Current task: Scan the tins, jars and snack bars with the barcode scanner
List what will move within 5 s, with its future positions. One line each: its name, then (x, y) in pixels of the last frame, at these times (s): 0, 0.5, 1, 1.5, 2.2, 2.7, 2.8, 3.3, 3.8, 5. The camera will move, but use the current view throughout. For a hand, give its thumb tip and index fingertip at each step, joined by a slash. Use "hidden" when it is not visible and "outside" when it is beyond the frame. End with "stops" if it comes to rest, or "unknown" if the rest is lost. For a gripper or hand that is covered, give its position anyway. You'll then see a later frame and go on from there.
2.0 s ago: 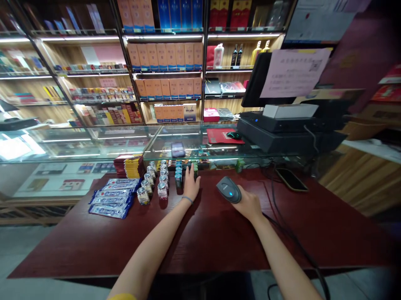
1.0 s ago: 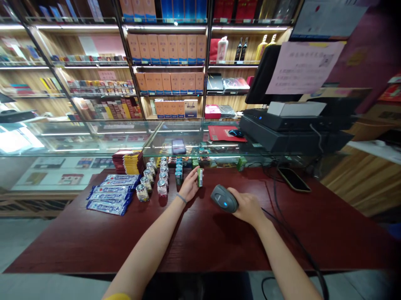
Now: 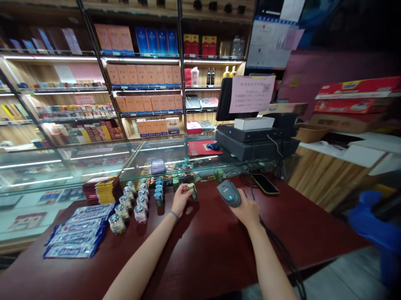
gray barcode scanner: (229, 193) (246, 189) (246, 190) (243, 191) (214, 202) (212, 203) (212, 204) (205, 213) (202, 216) (239, 190)
small green tin: (192, 191) (219, 181) (221, 178) stops
small green tin: (176, 184) (176, 184) (176, 184) (176, 184) (176, 184) (177, 188) (177, 190) (184, 195) (183, 194) (221, 182)
left hand: (194, 190)/(190, 186) (221, 181)/(217, 177) (223, 179)/(220, 176) (218, 181)/(212, 175) (179, 193)/(172, 181) (179, 192)/(176, 184) (178, 192)/(177, 186) (181, 191)/(181, 183) (180, 190)/(181, 183) (223, 184)/(220, 179)
right hand: (231, 199)/(234, 193) (246, 194)/(252, 190) (247, 195)/(251, 190) (243, 196)/(248, 189) (217, 207)/(217, 201) (216, 208)/(215, 201) (216, 208)/(215, 201) (212, 217)/(208, 204) (211, 221)/(206, 211) (241, 196)/(244, 191)

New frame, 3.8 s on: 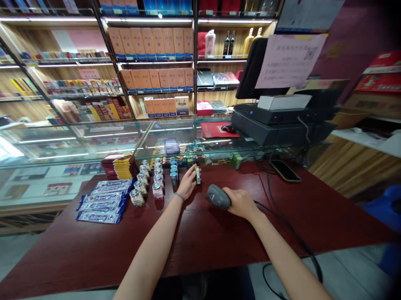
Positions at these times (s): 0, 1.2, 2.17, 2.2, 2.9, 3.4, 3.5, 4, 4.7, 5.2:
gray barcode scanner: (219, 197) (261, 175) (254, 176) (253, 176) (230, 184) (230, 184) (230, 184) (219, 194) (223, 192) (247, 178)
small green tin: (198, 175) (238, 166) stops
small green tin: (190, 163) (190, 163) (190, 163) (190, 163) (190, 163) (192, 166) (193, 165) (193, 175) (196, 175) (216, 174)
left hand: (197, 171)/(196, 165) (240, 168)/(237, 163) (220, 168)/(215, 161) (216, 168)/(212, 162) (194, 171)/(187, 158) (194, 168)/(193, 163) (196, 169)/(194, 163) (192, 172)/(191, 165) (194, 172)/(193, 166) (218, 175)/(212, 170)
right hand: (227, 202)/(223, 193) (262, 181)/(267, 177) (254, 182)/(260, 177) (253, 182)/(258, 178) (234, 190)/(234, 185) (234, 190)/(234, 184) (234, 190)/(234, 182) (227, 200)/(223, 187) (229, 197)/(228, 188) (249, 184)/(253, 179)

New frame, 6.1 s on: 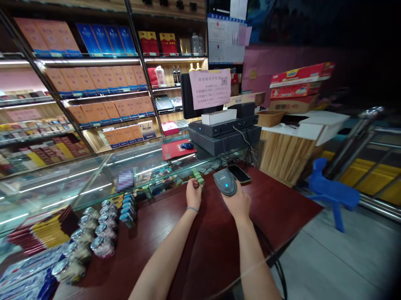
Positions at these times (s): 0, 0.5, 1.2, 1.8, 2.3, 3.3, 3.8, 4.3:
gray barcode scanner: (226, 182) (223, 183) (193, 200) (190, 203) (192, 204) (185, 213) (215, 186) (223, 185)
small green tin: (148, 193) (148, 193) (148, 193) (147, 192) (157, 205) (155, 211) (178, 197) (202, 188)
left hand: (201, 186)/(197, 181) (193, 190)/(187, 184) (153, 194)/(141, 189) (152, 190)/(144, 190) (155, 200)/(158, 199) (152, 207)/(149, 202) (179, 196)/(175, 190) (204, 190)/(200, 185)
right hand: (224, 188)/(231, 184) (222, 189)/(229, 185) (196, 205)/(196, 199) (195, 207)/(193, 201) (194, 209)/(193, 200) (190, 217)/(189, 208) (214, 194)/(220, 187) (220, 192)/(228, 183)

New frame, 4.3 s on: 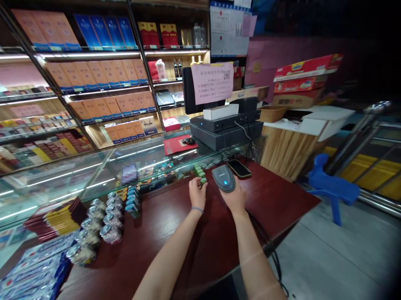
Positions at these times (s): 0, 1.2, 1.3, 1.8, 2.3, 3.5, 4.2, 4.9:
gray barcode scanner: (224, 178) (217, 181) (214, 182) (180, 211) (176, 217) (188, 205) (210, 185) (212, 186)
small blue tin: (132, 212) (132, 212) (132, 212) (132, 212) (131, 213) (147, 210) (183, 175) (187, 172)
left hand: (206, 184)/(202, 179) (199, 189)/(191, 180) (188, 192)/(181, 184) (137, 212)/(122, 202) (136, 214)/(132, 206) (145, 210)/(142, 202) (187, 177)/(182, 175) (189, 173)/(185, 172)
right hand: (221, 185)/(228, 177) (216, 187)/(221, 180) (213, 189)/(218, 183) (184, 213)/(181, 207) (182, 218)/(177, 211) (192, 208)/(191, 200) (211, 191)/(213, 184) (212, 191)/(213, 184)

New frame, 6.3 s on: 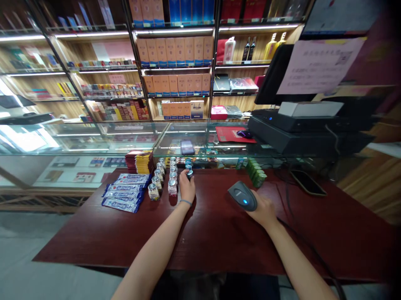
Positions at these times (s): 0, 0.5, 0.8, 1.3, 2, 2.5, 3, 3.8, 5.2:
gray barcode scanner: (242, 197) (230, 204) (228, 207) (240, 196) (270, 187) (274, 188) (271, 188) (248, 196) (234, 203)
small blue tin: (190, 174) (201, 178) (201, 178) (204, 180) (238, 172) (240, 165) stops
small blue tin: (189, 167) (189, 167) (189, 167) (189, 167) (189, 167) (189, 167) (189, 167) (189, 172) (201, 181)
left hand: (192, 177)/(189, 171) (200, 176)/(199, 169) (200, 175)/(199, 168) (205, 179)/(202, 173) (238, 177)/(237, 172) (242, 166)/(239, 163) (241, 168)/(237, 162) (194, 173)/(191, 168) (200, 176)/(199, 170)
right hand: (246, 202)/(244, 193) (238, 207)/(234, 194) (235, 210)/(232, 202) (247, 202)/(246, 192) (270, 193)/(276, 185) (275, 193)/(280, 186) (274, 194)/(278, 185) (250, 201)/(250, 190) (242, 206)/(238, 194)

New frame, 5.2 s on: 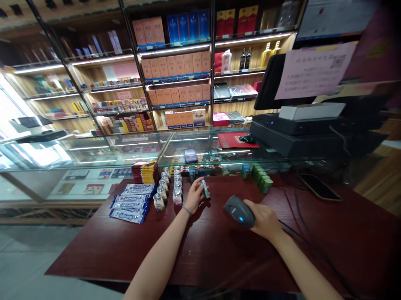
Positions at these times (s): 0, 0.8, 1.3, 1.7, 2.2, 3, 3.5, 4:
gray barcode scanner: (239, 212) (244, 208) (274, 196) (291, 193) (290, 195) (272, 201) (251, 206) (250, 206)
small blue tin: (205, 189) (205, 188) (219, 179) (243, 174) (247, 174) stops
left hand: (204, 184)/(203, 178) (205, 185)/(200, 176) (223, 179)/(218, 174) (248, 177)/(241, 171) (251, 174)/(245, 171) (203, 177)/(198, 172) (199, 180)/(192, 169) (194, 179)/(194, 175)
right hand: (248, 214)/(243, 202) (252, 213)/(248, 202) (273, 201)/(279, 193) (285, 198)/(296, 192) (286, 199)/(295, 192) (268, 203)/(274, 195) (253, 210)/(252, 199) (252, 209)/(252, 199)

